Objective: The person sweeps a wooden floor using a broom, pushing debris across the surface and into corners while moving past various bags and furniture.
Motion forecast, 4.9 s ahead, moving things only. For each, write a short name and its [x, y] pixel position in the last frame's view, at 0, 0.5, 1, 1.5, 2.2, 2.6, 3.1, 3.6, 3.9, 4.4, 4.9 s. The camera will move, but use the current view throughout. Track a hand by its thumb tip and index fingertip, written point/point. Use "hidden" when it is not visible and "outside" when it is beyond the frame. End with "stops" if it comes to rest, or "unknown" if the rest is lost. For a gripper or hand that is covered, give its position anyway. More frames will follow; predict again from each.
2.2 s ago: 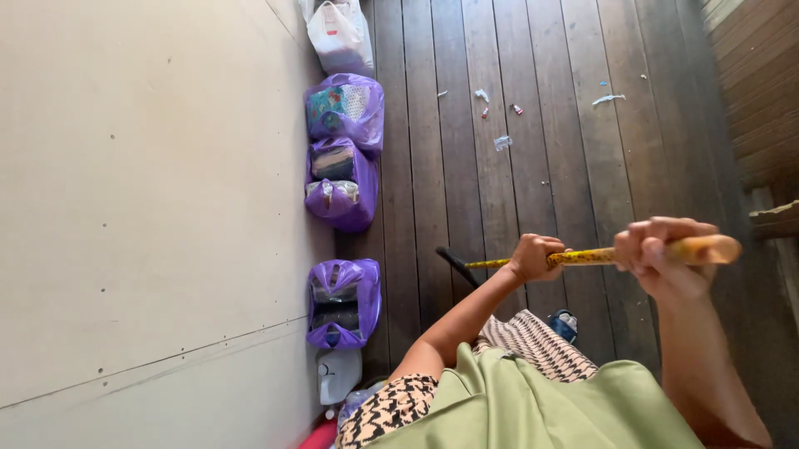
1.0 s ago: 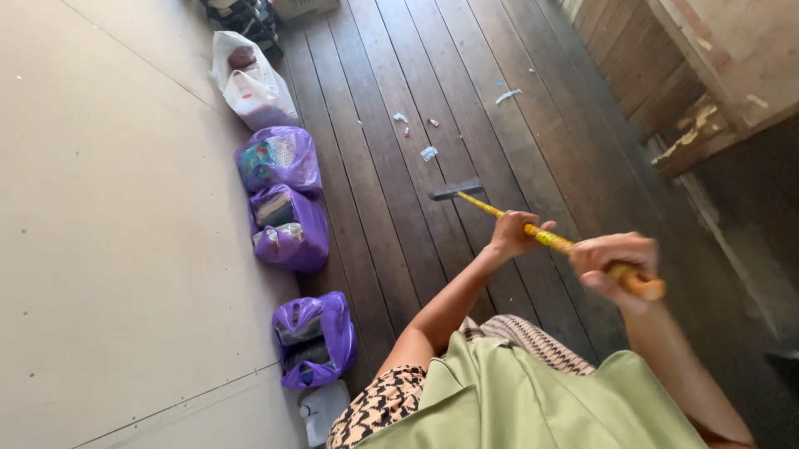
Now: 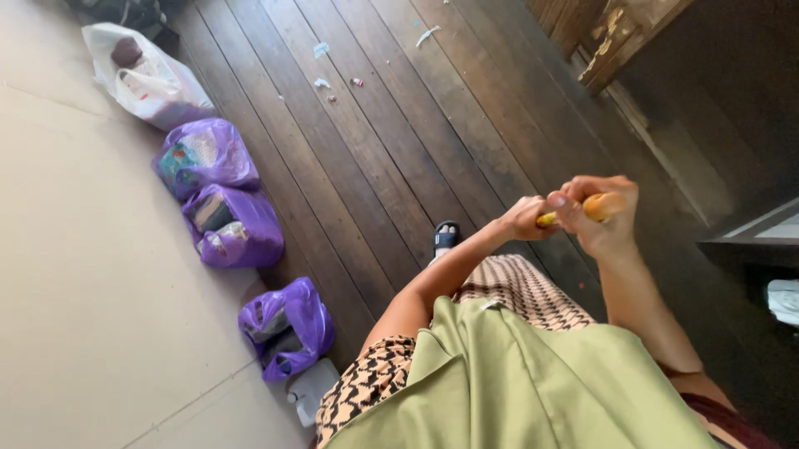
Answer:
yellow-handled broom: [544, 220] [553, 194] [520, 166] [608, 179] [657, 156] [655, 89] [608, 41] [721, 17] [755, 8] [731, 0] outside
left hand: [554, 227]/[546, 221] [565, 218]/[562, 214] [535, 175]/[520, 180] [610, 198]/[608, 198] [649, 169]/[642, 173] [632, 116]/[638, 106] [603, 59]/[588, 72] [711, 50]/[699, 58] [728, 49]/[724, 49] [716, 25]/[698, 40] [738, 23]/[728, 32]
right hand: [555, 197]/[572, 218] [586, 195]/[609, 220] [549, 186]/[566, 212] [664, 168]/[668, 196] [762, 133]/[761, 168] outside/[798, 109] [706, 3]/[706, 38] outside outside outside outside

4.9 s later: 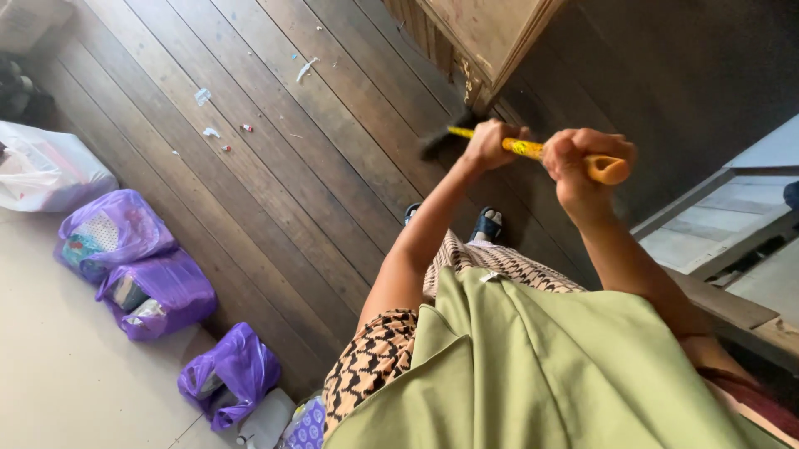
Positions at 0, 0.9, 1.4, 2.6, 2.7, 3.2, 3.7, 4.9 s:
yellow-handled broom: [507, 143] [443, 157] [478, 140] [554, 176] [573, 188] [569, 167] [689, 47] [737, 61]
left hand: [526, 135]/[522, 140] [460, 138]/[452, 149] [502, 135]/[497, 134] [561, 173]/[557, 171] [570, 189]/[570, 182] [564, 166]/[559, 166] [667, 74]/[668, 63] [718, 60]/[690, 80]
right hand: [557, 139]/[573, 169] [471, 183]/[484, 194] [505, 130]/[529, 146] [636, 202]/[655, 228] [634, 205]/[652, 232] [674, 199]/[684, 195] outside outside

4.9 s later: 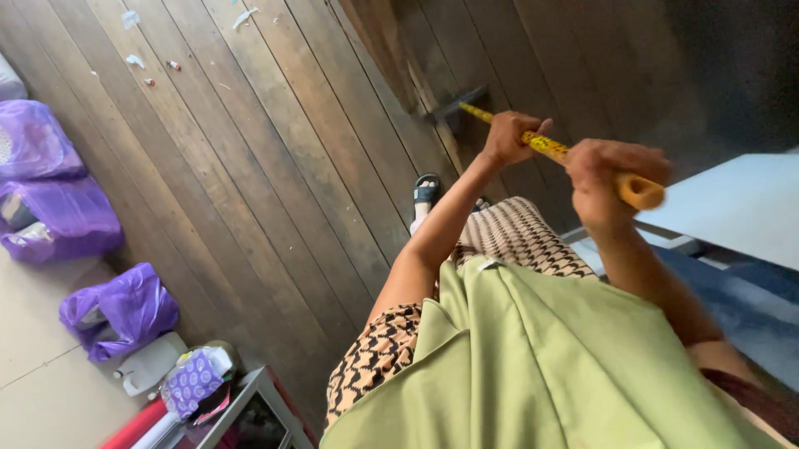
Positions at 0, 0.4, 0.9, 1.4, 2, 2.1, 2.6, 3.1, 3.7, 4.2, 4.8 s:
yellow-handled broom: [527, 137] [504, 123] [550, 104] [584, 155] [553, 173] [531, 146] [505, 166] [525, 205] [509, 286] [505, 357] [479, 372]
left hand: [549, 128]/[528, 139] [526, 119]/[511, 120] [577, 109]/[559, 110] [591, 168]/[582, 156] [564, 174]/[560, 170] [547, 139]/[530, 146] [525, 171]/[518, 170] [532, 216]/[531, 210] [529, 282]/[524, 274] [528, 345]/[516, 331] [490, 360]/[489, 349]
right hand: [586, 156]/[587, 167] [537, 149]/[534, 156] [575, 143]/[570, 159] [664, 200]/[663, 210] [661, 210]/[651, 237] [615, 203]/[609, 201] [530, 191]/[531, 200] [544, 241]/[529, 258] [486, 329]/[486, 347] [479, 412]/[476, 429] [477, 441]/[466, 445]

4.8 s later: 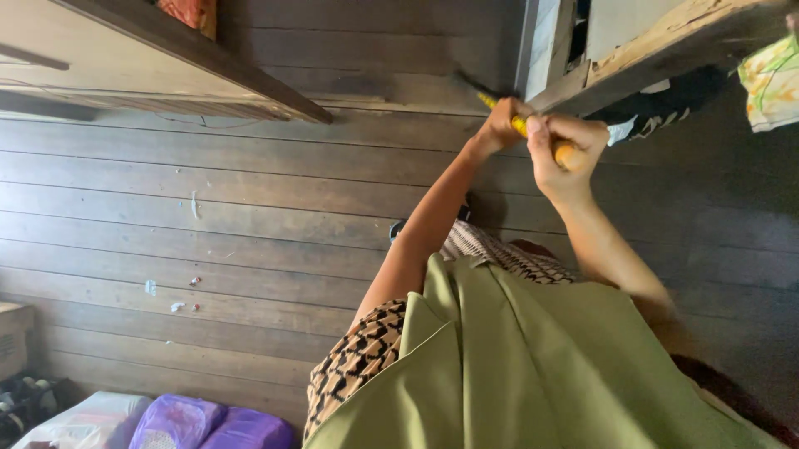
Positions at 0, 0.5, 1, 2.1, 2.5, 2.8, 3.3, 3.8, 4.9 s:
yellow-handled broom: [517, 122] [476, 122] [399, 170] [507, 291] [586, 356] [551, 354] [483, 368] [419, 419] [424, 427]
left hand: [540, 129]/[529, 125] [506, 129]/[499, 121] [435, 158]/[432, 152] [505, 277]/[510, 271] [598, 326]/[592, 317] [548, 322]/[557, 317] [500, 337]/[498, 328] [459, 380]/[449, 374] [439, 376]/[440, 371]
right hand: [533, 116]/[542, 141] [486, 134]/[494, 159] [397, 228]/[410, 228] [581, 373]/[567, 373] [607, 436]/[605, 441] outside outside outside outside

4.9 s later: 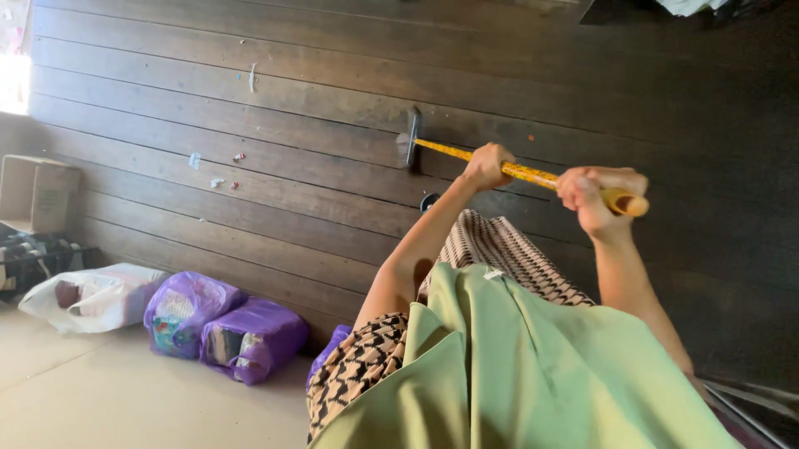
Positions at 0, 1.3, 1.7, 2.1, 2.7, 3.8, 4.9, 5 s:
yellow-handled broom: [506, 167] [385, 187] [437, 202] [416, 190] [394, 191] [364, 192] [313, 254] [291, 263]
left hand: [510, 175]/[511, 169] [420, 180]/[412, 178] [470, 198]/[472, 192] [448, 185]/[442, 178] [428, 186]/[422, 181] [406, 178]/[393, 185] [353, 236]/[350, 231] [323, 232]/[319, 238]
right hand: [577, 171]/[587, 204] [377, 211]/[399, 229] [454, 222]/[470, 251] [409, 206]/[434, 224] [367, 214]/[396, 226] [378, 204]/[396, 215] [283, 272]/[305, 264] [269, 276]/[291, 275]

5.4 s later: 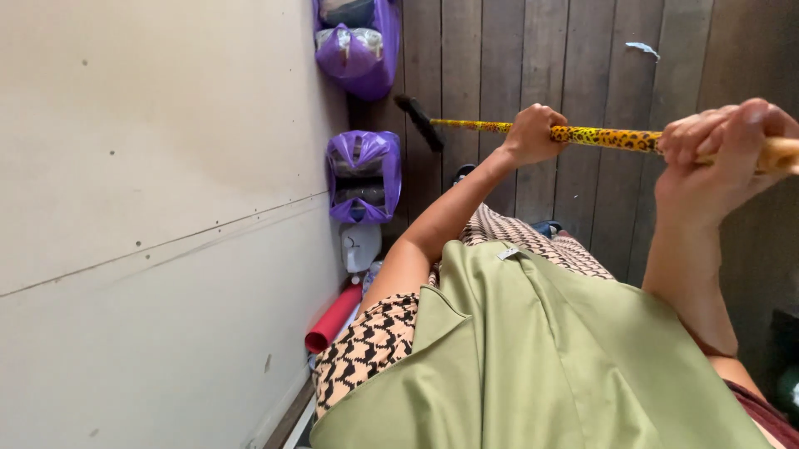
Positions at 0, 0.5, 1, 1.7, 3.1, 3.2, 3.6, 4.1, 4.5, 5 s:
yellow-handled broom: [556, 133] [452, 116] [462, 109] [525, 107] [704, 155] [702, 138] [774, 164] [768, 97] outside outside
long white scrap strip: [643, 47] [643, 47] [643, 47] [643, 47] [643, 47] [643, 47] [643, 47] [731, 8] outside outside
left hand: [572, 134]/[563, 136] [486, 94]/[473, 117] [483, 84]/[481, 101] [554, 97]/[534, 111] [665, 168]/[664, 155] [669, 153]/[671, 143] [716, 181]/[716, 175] [740, 116]/[722, 112] [754, 176]/[758, 167] [748, 185]/[731, 176]
right hand: [739, 123]/[713, 147] [541, 128]/[544, 137] [463, 115]/[478, 133] [532, 109]/[536, 120] [794, 149]/[789, 171] [756, 142]/[765, 164] outside outside outside outside

